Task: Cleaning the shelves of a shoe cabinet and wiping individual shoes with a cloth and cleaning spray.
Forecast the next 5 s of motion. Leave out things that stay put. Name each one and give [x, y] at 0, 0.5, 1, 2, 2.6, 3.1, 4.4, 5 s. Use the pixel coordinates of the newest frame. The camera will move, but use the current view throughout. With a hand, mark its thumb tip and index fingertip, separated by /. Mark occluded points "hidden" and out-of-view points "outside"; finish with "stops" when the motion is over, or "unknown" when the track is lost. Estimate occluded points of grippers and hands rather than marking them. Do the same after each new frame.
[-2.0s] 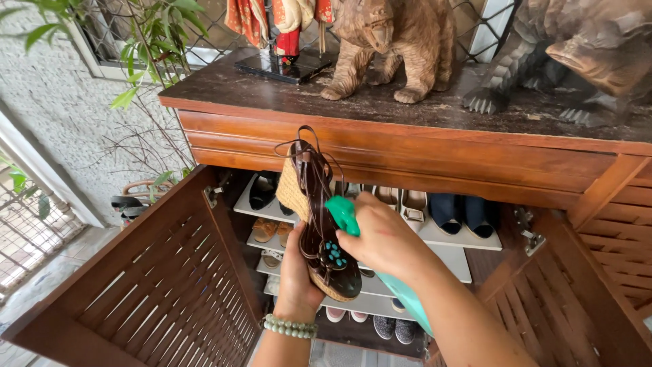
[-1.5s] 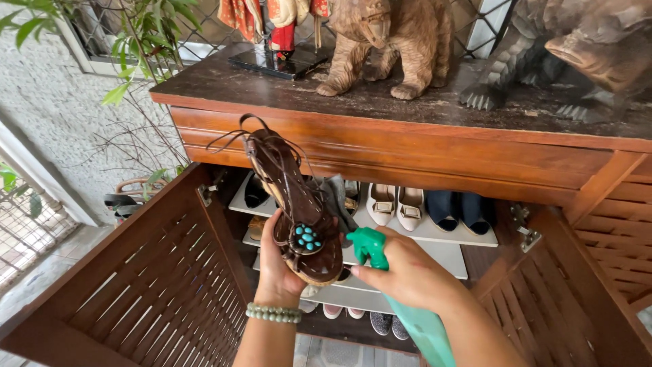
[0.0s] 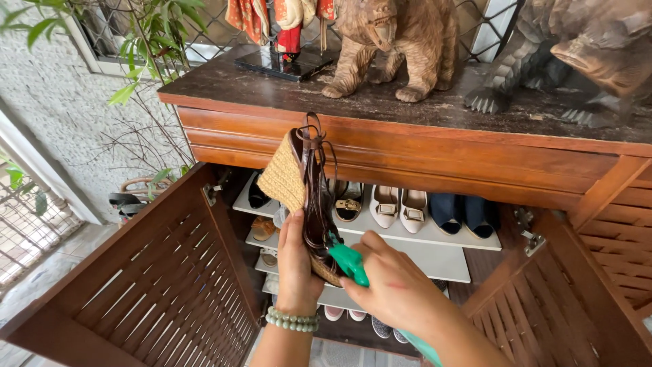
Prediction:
brown wedge sandal with turquoise beads: [309, 202] [339, 183] [418, 129] [378, 174] [354, 213] [329, 204] [315, 203] [308, 183]
green spray bottle: [359, 273] [435, 244] [499, 57] [476, 73] stops
gray cloth: hidden [362, 176] [462, 133] [420, 174] [391, 218] [409, 222] [375, 310] [350, 276]
left hand: [297, 213]/[307, 204] [320, 189]/[345, 178] [395, 126]/[436, 124] [356, 169]/[398, 174] [333, 207]/[372, 212] [314, 203]/[346, 202] [300, 208]/[320, 202] [303, 212]/[327, 205]
right hand: [343, 282]/[353, 260] [402, 196]/[416, 181] outside [429, 171]/[437, 150] [396, 227]/[405, 211] [422, 219]/[429, 227] [358, 269]/[352, 252] [331, 249]/[314, 230]

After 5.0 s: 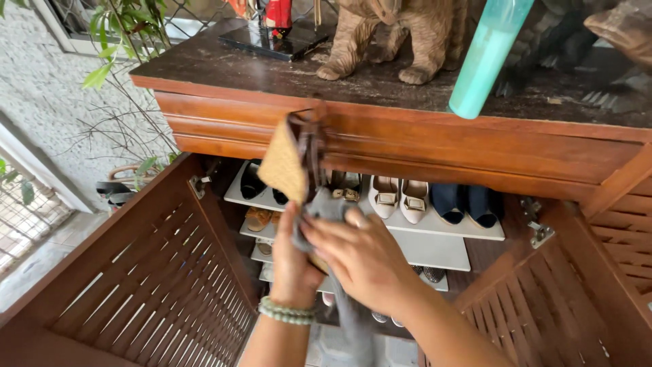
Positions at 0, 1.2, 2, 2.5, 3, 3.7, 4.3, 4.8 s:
brown wedge sandal with turquoise beads: [298, 173] [347, 215] [328, 220] [323, 198] [316, 205] [310, 209] [309, 206] [289, 203]
gray cloth: [344, 275] [411, 300] [383, 250] [385, 262] [392, 263] [365, 286] [359, 239] [368, 324]
left hand: [293, 204]/[319, 196] [327, 209]/[354, 211] [319, 205]/[342, 207] [308, 193]/[330, 195] [306, 201]/[334, 200] [294, 208]/[323, 199] [292, 212]/[319, 204] [269, 210]/[297, 198]
right hand: [323, 246]/[305, 226] [372, 242]/[367, 238] [383, 209]/[338, 195] [377, 226]/[335, 218] [392, 225]/[372, 209] [374, 228]/[364, 206] [337, 284]/[327, 256] [364, 286]/[345, 259]

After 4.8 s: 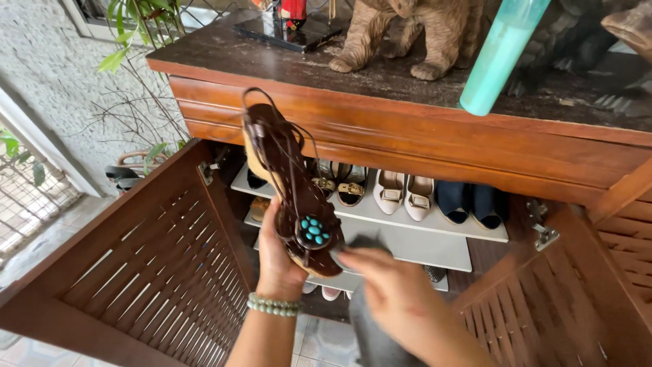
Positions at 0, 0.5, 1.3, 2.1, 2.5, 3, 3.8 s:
brown wedge sandal with turquoise beads: [295, 191] [302, 155] [328, 216] [311, 198] [324, 221] [324, 226] [311, 212]
gray cloth: [369, 311] [320, 198] [341, 163] [362, 241] [368, 201] [345, 106] [357, 209]
left hand: [276, 196]/[304, 186] [288, 202]/[319, 192] [313, 198]/[340, 196] [290, 195]/[317, 196] [305, 204]/[328, 206] [308, 205]/[336, 213] [295, 202]/[318, 202]
right hand: [366, 274]/[349, 247] [330, 254]/[308, 237] [345, 211]/[331, 180] [380, 214]/[351, 200] [364, 148]/[353, 131] [346, 165]/[326, 133] [383, 191]/[365, 175]

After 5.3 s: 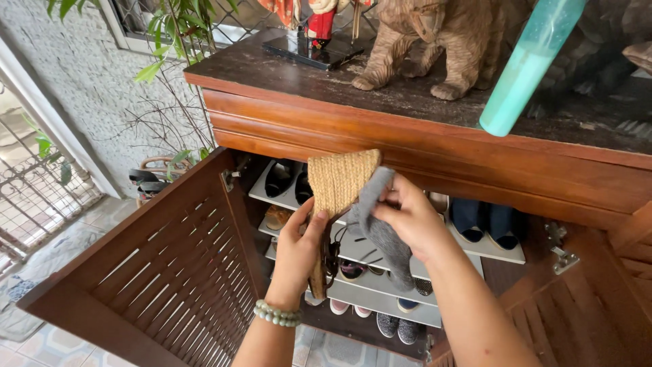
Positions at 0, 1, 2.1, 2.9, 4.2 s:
brown wedge sandal with turquoise beads: [332, 199] [339, 225] [381, 280] [350, 269] [356, 237]
gray cloth: [382, 226] [392, 220] [374, 227] [424, 197] [375, 212]
left hand: [324, 213]/[319, 199] [321, 218]/[330, 209] [350, 229]/[342, 196] [319, 206]/[340, 207] [344, 221]/[352, 196]
right hand: [369, 206]/[373, 191] [395, 194]/[395, 187] [377, 185]/[373, 184] [441, 189]/[439, 169] [378, 236]/[374, 224]

